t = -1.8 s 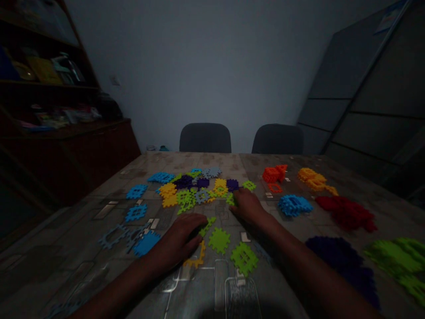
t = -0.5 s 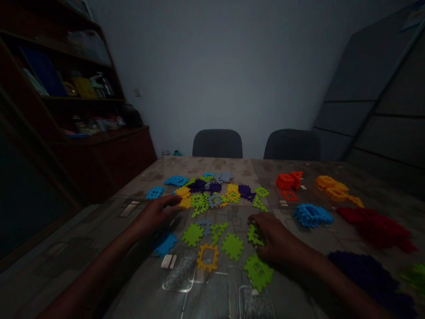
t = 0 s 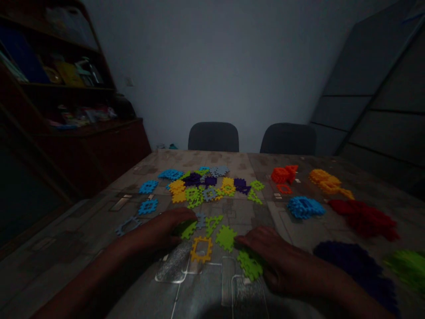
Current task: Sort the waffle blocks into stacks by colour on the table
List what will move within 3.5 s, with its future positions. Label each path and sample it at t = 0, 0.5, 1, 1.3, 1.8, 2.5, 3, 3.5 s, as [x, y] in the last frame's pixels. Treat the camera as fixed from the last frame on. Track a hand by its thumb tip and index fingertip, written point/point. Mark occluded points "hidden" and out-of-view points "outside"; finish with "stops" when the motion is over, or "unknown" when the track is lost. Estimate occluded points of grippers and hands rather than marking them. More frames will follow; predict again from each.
solid green square block: [189, 229] [195, 220] [216, 229] [227, 234] [230, 240] stops
green square window block: [251, 265] [251, 265] [252, 264] [258, 273] [265, 292] [267, 293] [266, 288] [263, 290]
green square window block: [247, 256] [250, 258] [251, 261] [257, 269] [263, 288] [265, 289] [264, 284] [261, 286]
left hand: [175, 238]/[198, 222] [192, 228]/[201, 208] [215, 241]/[220, 212] [230, 247]/[228, 215] [223, 255]/[236, 219] [226, 256]/[235, 221] [232, 271]/[235, 274] [230, 256]/[239, 245]
right hand: [272, 274]/[237, 242] [269, 273]/[241, 233] [266, 279]/[238, 237] [271, 294]/[243, 245] outside/[247, 257] outside/[249, 257] [275, 317]/[251, 252] outside/[244, 257]

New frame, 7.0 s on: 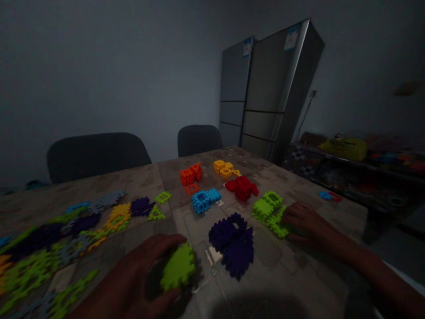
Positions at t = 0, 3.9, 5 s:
green triangle block: [74, 293] [74, 293] outside
right hand: [286, 234]/[281, 227] outside outside

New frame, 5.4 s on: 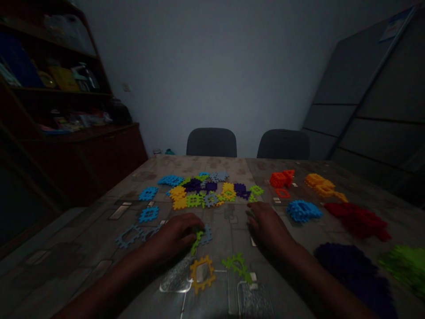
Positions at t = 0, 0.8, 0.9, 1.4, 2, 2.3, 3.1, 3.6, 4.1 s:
green triangle block: [237, 265] [237, 265] [237, 265] [237, 265] [239, 269] [225, 239] [225, 239] [225, 239] [227, 235]
green triangle block: [197, 240] [195, 245] [194, 242] [199, 239] [202, 245] [202, 244] [200, 237] [215, 230] [225, 232]
green triangle block: [250, 207] [245, 217] [243, 216] [244, 243] [252, 277] [247, 266] [225, 233] stops
left hand: [193, 239]/[204, 235] [184, 247]/[195, 239] [185, 244]/[195, 236] [195, 241]/[199, 234] [198, 247]/[203, 239] [198, 247]/[202, 239] [195, 241]/[199, 233] [210, 236]/[213, 228] [215, 235]/[217, 224]
right hand: [252, 220]/[247, 209] [248, 225]/[243, 213] [249, 225]/[243, 211] [254, 257]/[241, 235] [252, 262]/[238, 267] [268, 276]/[248, 270] [237, 235]/[229, 227] [243, 229]/[233, 227] [238, 237]/[228, 226]

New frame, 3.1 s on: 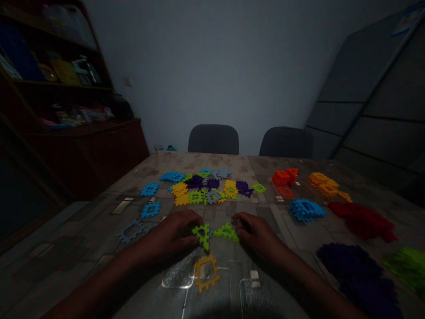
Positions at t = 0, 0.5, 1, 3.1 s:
green triangle block: [226, 233] [226, 233] [230, 233] outside
green triangle block: [202, 234] [218, 227] [227, 229] outside
green triangle block: [227, 230] [228, 231] [229, 231] outside
left hand: [197, 237]/[202, 230] [213, 233]/[215, 225] [217, 232]/[219, 221] unknown
right hand: [239, 232]/[231, 224] [245, 227]/[235, 224] [241, 234]/[231, 223] outside

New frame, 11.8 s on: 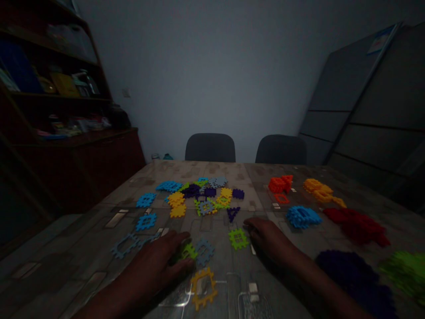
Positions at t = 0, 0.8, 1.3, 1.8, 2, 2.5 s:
green square frame block: [238, 237] [240, 247] [240, 247] [240, 247] [240, 247] hidden
green square window block: [188, 252] [184, 265] [219, 279] [238, 293] stops
green square cut-out block: [222, 203] [217, 213] [220, 217] [216, 218] [215, 220] [218, 255]
left hand: [188, 255]/[190, 236] [171, 280]/[197, 249] [221, 304]/[223, 266] [220, 271]/[223, 259] [202, 241]/[208, 231] [199, 237]/[203, 232]
right hand: [252, 235]/[242, 227] [229, 213]/[221, 214] [232, 212]/[223, 210] [217, 229]/[219, 216] [217, 232]/[217, 217] [224, 275]/[216, 248]

